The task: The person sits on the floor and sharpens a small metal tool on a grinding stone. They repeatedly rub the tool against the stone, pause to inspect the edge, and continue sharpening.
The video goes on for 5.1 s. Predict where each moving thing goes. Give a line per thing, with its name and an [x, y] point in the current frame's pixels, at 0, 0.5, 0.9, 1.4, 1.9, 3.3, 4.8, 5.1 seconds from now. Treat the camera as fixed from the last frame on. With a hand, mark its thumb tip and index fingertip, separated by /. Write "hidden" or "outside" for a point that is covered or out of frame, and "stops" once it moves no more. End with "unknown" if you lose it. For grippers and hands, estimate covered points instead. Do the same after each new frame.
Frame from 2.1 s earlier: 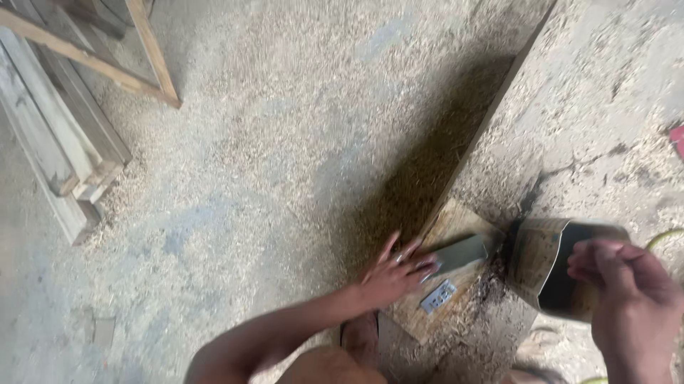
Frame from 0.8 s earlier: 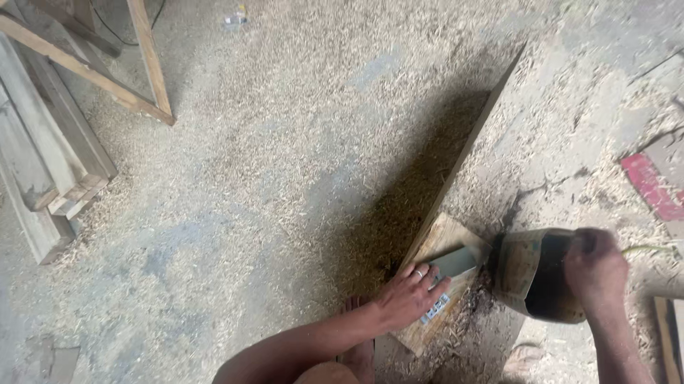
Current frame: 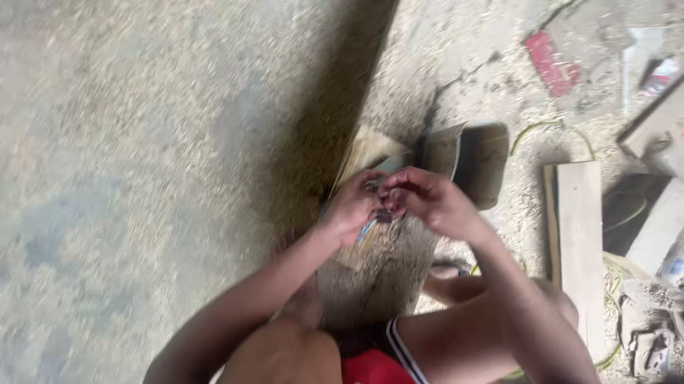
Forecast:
small slotted metal planer blade: [379, 205] [381, 193] [392, 203] [400, 216] [411, 222] hidden hidden hidden
left hand: [390, 198]/[387, 176] [379, 171]/[378, 169] [371, 191]/[370, 193] [374, 220]/[383, 207] [400, 238]/[408, 211] [341, 204]/[337, 193] [338, 208]/[341, 201] [336, 213]/[340, 204]
right hand: [417, 192]/[407, 187] [402, 218]/[405, 208] [416, 210]/[411, 201] [429, 216]/[420, 204] [429, 224]/[420, 202] [372, 211]/[375, 194] [389, 233]/[383, 224] [376, 231]/[373, 216]

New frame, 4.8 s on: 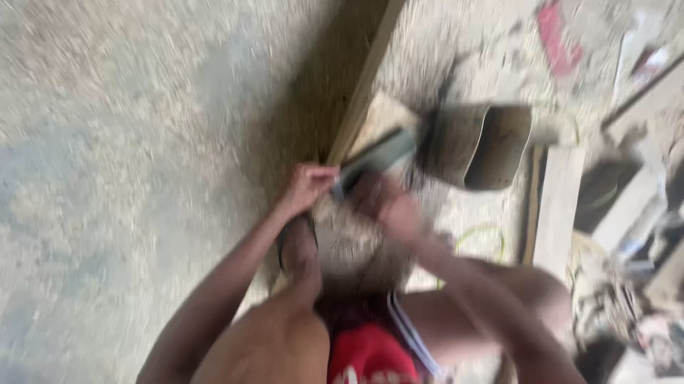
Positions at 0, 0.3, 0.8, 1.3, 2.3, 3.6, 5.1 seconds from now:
left hand: [336, 176]/[338, 169] [333, 181]/[336, 172] [333, 178]/[335, 168] [332, 173]/[334, 164] [332, 179]/[334, 169] [336, 178]/[339, 169] [349, 168]/[351, 160]
right hand: [385, 203]/[380, 194] [375, 202]/[373, 187] [383, 169]/[378, 163] [376, 182]/[363, 165] [375, 184]/[372, 173] [370, 200]/[359, 191] [377, 187]/[373, 173]

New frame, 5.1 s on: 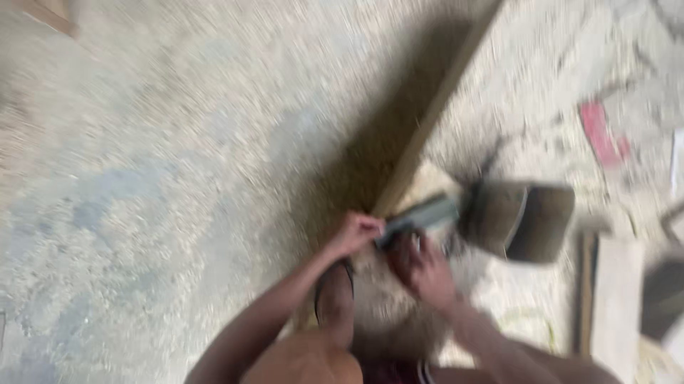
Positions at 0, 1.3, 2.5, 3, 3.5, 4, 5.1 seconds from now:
small slotted metal planer blade: hidden hidden [408, 218] [420, 229] [424, 231] [425, 218] hidden
left hand: [389, 227]/[391, 219] [390, 223]/[391, 214] [410, 219]/[422, 205] [420, 222]/[434, 218] [411, 213]/[423, 226] [379, 222]/[382, 213] [384, 227]/[389, 217]
right hand: [414, 248]/[412, 234] [417, 238]/[411, 228] [518, 200]/[515, 195] [515, 213]/[509, 219] [434, 236]/[436, 230] [420, 223]/[433, 205] [423, 236]/[425, 211]

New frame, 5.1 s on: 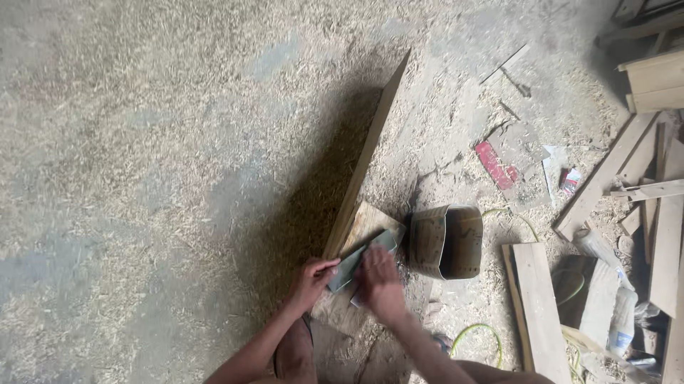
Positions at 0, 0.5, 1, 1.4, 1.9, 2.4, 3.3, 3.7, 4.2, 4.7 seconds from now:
left hand: [335, 271]/[339, 260] [333, 270]/[339, 257] [326, 276]/[334, 264] [322, 276]/[330, 266] [321, 275]/[328, 266] [319, 274]/[327, 264] [314, 275]/[322, 265] [315, 276]/[323, 264] [300, 237]/[316, 228] [293, 223]/[311, 213]
right hand: [373, 273]/[371, 248] [375, 262]/[383, 245] [362, 279]/[355, 260] [363, 277]/[360, 257] [362, 281]/[354, 266] [363, 276]/[363, 268] [348, 284]/[346, 263] [349, 279]/[354, 256] [375, 276]/[374, 259] [377, 265]/[379, 248]

